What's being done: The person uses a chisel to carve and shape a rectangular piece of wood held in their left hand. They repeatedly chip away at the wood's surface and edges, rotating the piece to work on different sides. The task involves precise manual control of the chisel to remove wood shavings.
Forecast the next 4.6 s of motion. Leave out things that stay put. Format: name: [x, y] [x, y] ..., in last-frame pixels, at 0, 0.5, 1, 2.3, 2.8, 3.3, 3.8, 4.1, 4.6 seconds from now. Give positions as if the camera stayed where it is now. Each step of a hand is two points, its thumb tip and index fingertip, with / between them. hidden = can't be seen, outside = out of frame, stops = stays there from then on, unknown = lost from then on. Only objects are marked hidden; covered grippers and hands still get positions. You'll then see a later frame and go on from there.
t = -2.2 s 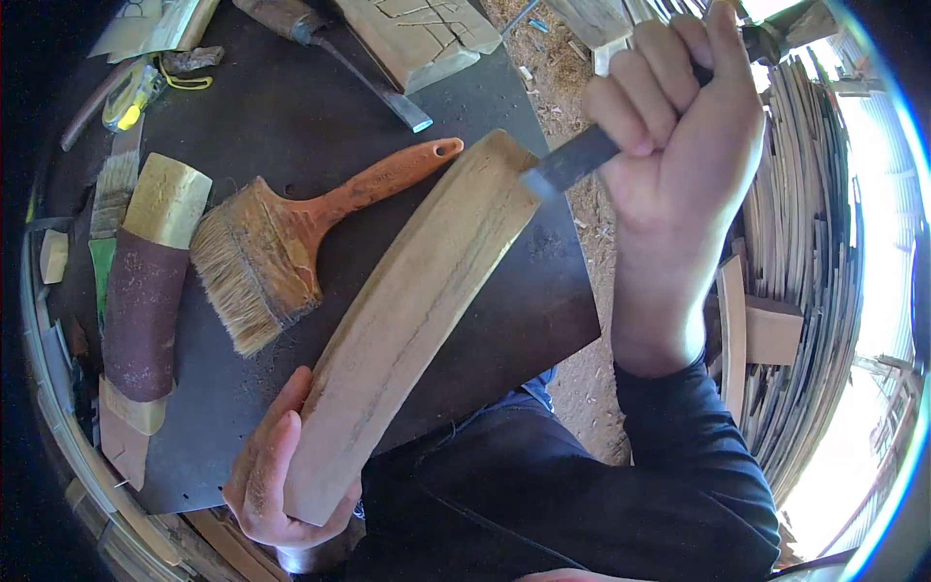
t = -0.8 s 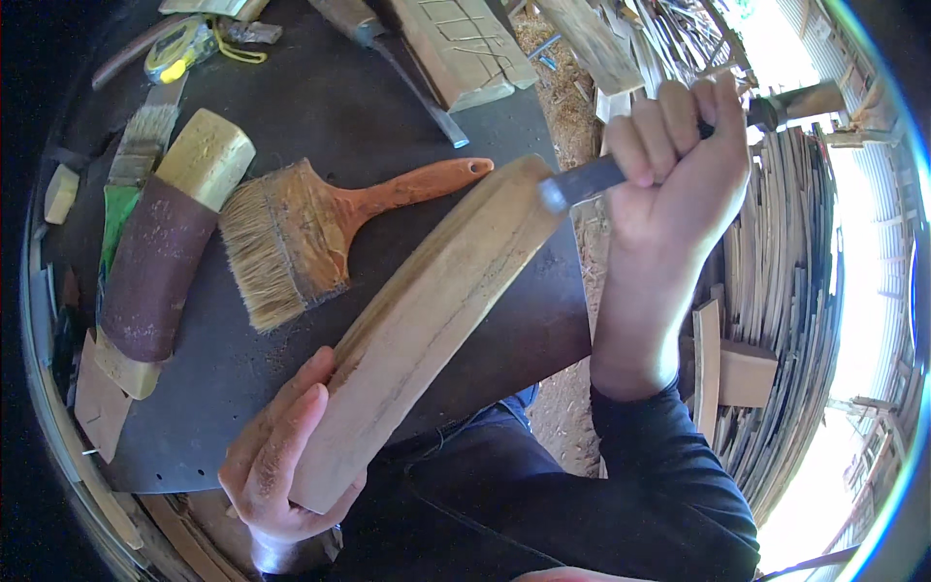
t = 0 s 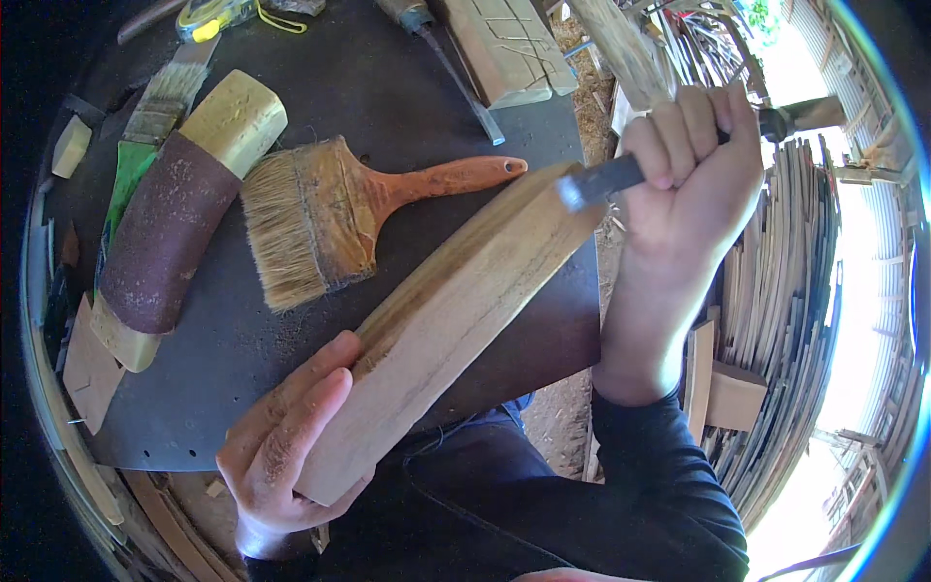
curved rectangular wood piece: [444, 323] [437, 329] [438, 328] [438, 330] [433, 326] [426, 333] [406, 348] [399, 354] [414, 342]
wide chisel with wooden handle: [716, 143] [716, 146] [714, 130] [730, 197] [719, 192] [689, 214] [669, 231] [606, 283] [718, 184]
left hand: [363, 437]/[339, 365] [360, 443]/[338, 367] [366, 444]/[344, 364] [364, 440]/[344, 361] [359, 436]/[337, 363] [357, 438]/[332, 365] [364, 431]/[335, 363] [368, 432]/[312, 344] [348, 443]/[309, 373]
right hand: [738, 81]/[727, 124] [754, 72]/[734, 125] [744, 58]/[726, 111] [763, 146]/[741, 195] [764, 135]/[736, 177] [723, 136]/[703, 206] [713, 146]/[689, 231] [685, 160]/[639, 271] [755, 117]/[732, 171]

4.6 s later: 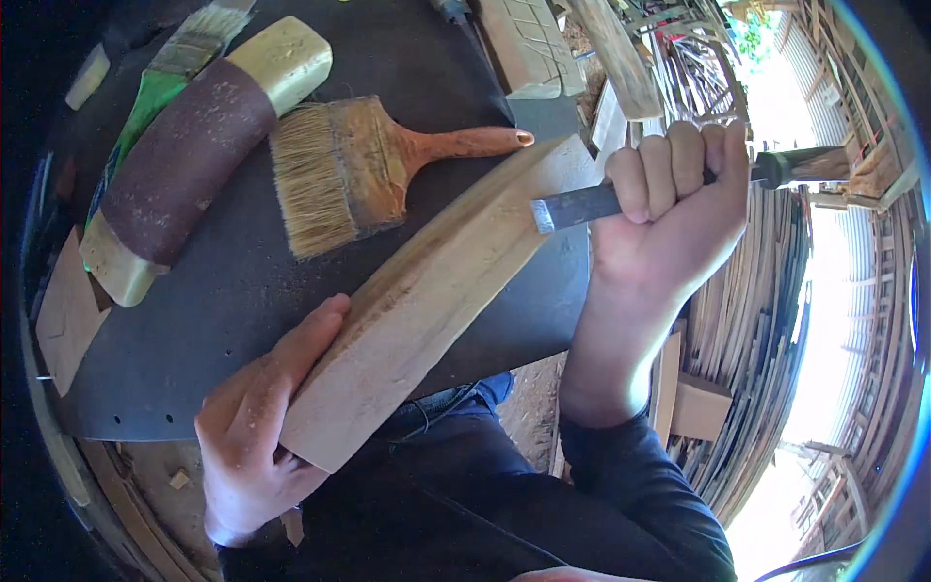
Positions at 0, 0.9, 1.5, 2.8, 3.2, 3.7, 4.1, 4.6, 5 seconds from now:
curved rectangular wood piece: [433, 295] [432, 297] [437, 296] [455, 301] [458, 273] [459, 272] [461, 271] [482, 265] [470, 260]
wide chisel with wooden handle: [706, 179] [699, 181] [700, 197] [685, 175] [694, 192] [705, 197] [715, 190] [699, 188] [696, 193]
left hand: [349, 404]/[326, 316] [357, 403]/[335, 310] [370, 397]/[350, 304] [384, 406]/[370, 291] [381, 399]/[360, 279] [380, 399]/[359, 288] [382, 389]/[361, 277] [398, 370]/[379, 265] [390, 367]/[360, 279]
right hand: [738, 129]/[718, 167] [737, 121]/[713, 166] [731, 140]/[705, 182] [680, 131]/[653, 142] [701, 153]/[668, 173] [710, 158]/[686, 164] [710, 156]/[679, 177] [673, 169]/[659, 156] [670, 161]/[642, 184]

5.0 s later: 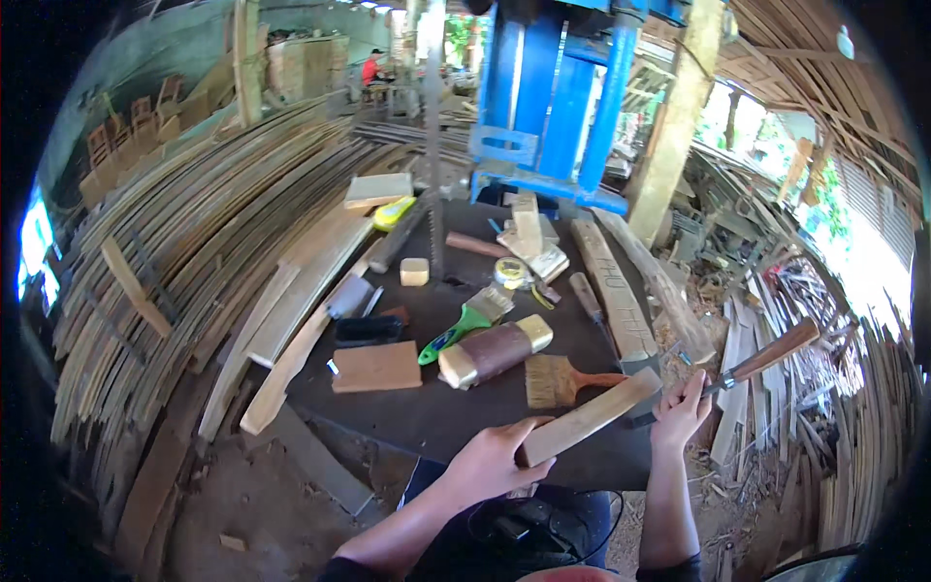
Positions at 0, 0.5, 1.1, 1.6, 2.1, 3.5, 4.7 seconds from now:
wide chisel with wooden handle: [720, 383] [717, 385] [716, 393] [718, 389] [711, 382] [734, 345] [671, 361]
left hand: [550, 464]/[548, 421] [549, 457]/[540, 416] [550, 455]/[533, 408] [548, 453]/[533, 406] [536, 454]/[534, 404] [542, 458]/[544, 432] [538, 456]/[531, 442]
right hand: [700, 371]/[689, 390] [681, 375]/[681, 385] [683, 379]/[679, 391] [681, 379]/[678, 386] [673, 375]/[674, 385] [726, 329]/[700, 338] [665, 350]/[633, 366]

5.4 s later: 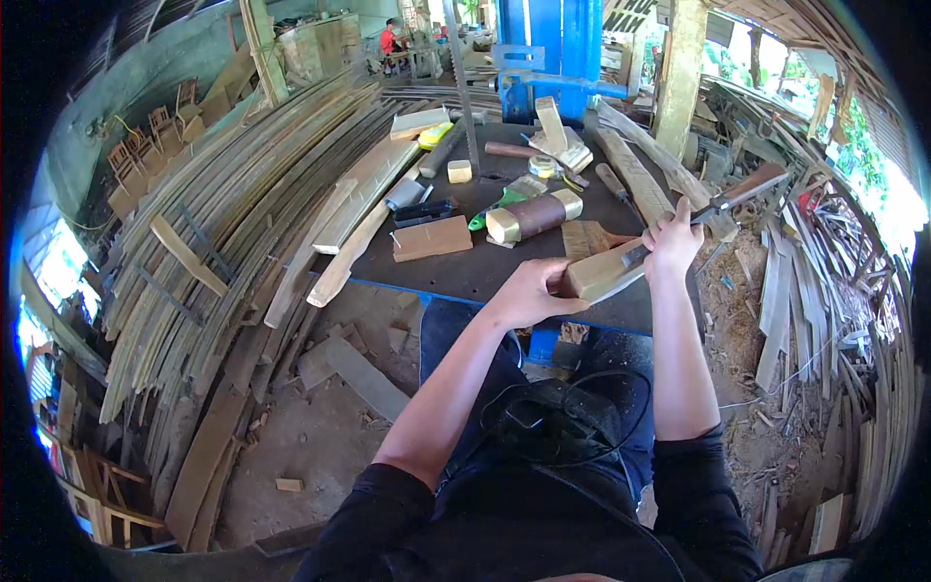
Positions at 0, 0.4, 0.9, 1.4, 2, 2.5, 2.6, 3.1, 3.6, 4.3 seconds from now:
wide chisel with wooden handle: [707, 212] [672, 179] [654, 169] [660, 176] [682, 191] [702, 206] [707, 209] [728, 239] [747, 248] [732, 208]
left hand: [579, 310]/[586, 273] [583, 308]/[588, 276] [562, 270]/[569, 248] [527, 226]/[529, 266] [547, 246]/[544, 274] [577, 283]/[567, 271] [577, 288]/[568, 270] [589, 302]/[573, 276] [580, 294]/[566, 274] [581, 293]/[567, 276]
right hand: [683, 195]/[679, 212] [645, 178]/[641, 205] [620, 195]/[624, 224] [625, 198]/[627, 230] [644, 202]/[639, 235] [657, 209]/[650, 244] [659, 210]/[651, 245] [666, 220]/[659, 237] [676, 224]/[686, 225] [666, 223]/[673, 227]

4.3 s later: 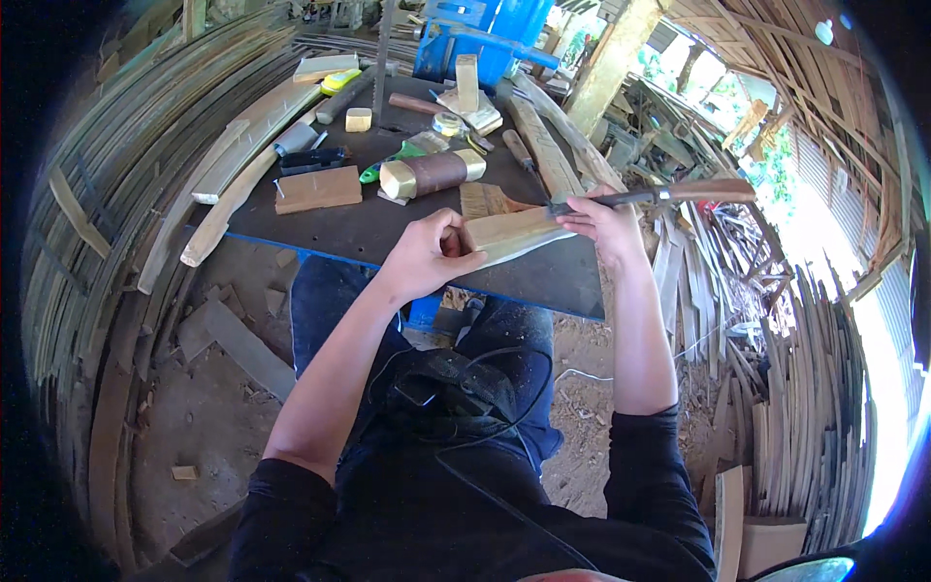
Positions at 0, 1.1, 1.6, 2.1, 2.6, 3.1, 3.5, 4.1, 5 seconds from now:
wide chisel with wooden handle: [652, 195] [662, 190] [654, 188] [629, 181] [602, 180] [631, 198] [660, 201] [639, 192] [611, 204]
right hand: [578, 198]/[585, 203] [584, 196]/[591, 198] [571, 196]/[579, 199] [546, 196]/[558, 198] [522, 199]/[533, 200] [572, 205]/[579, 207] [588, 203]/[599, 208] [564, 204]/[574, 207] [533, 213]/[542, 217]

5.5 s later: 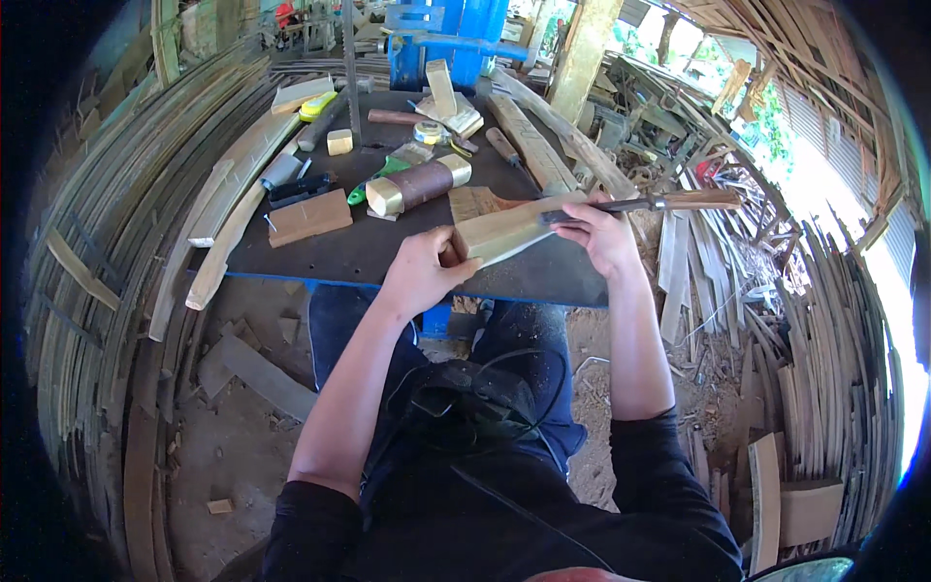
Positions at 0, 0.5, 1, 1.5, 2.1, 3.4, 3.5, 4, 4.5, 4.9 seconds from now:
wide chisel with wooden handle: [644, 204] [659, 202] [640, 199] [606, 200] [612, 184] [632, 158] [661, 170] [652, 170] [629, 166] [624, 165]
right hand: [572, 203]/[579, 207] [573, 200]/[577, 202] [564, 206]/[573, 208] [524, 213]/[530, 214] [537, 198]/[541, 199] [564, 178]/[569, 178] [590, 178]/[595, 180] [579, 180]/[583, 183] [552, 184]/[560, 186] [545, 188]/[552, 189]

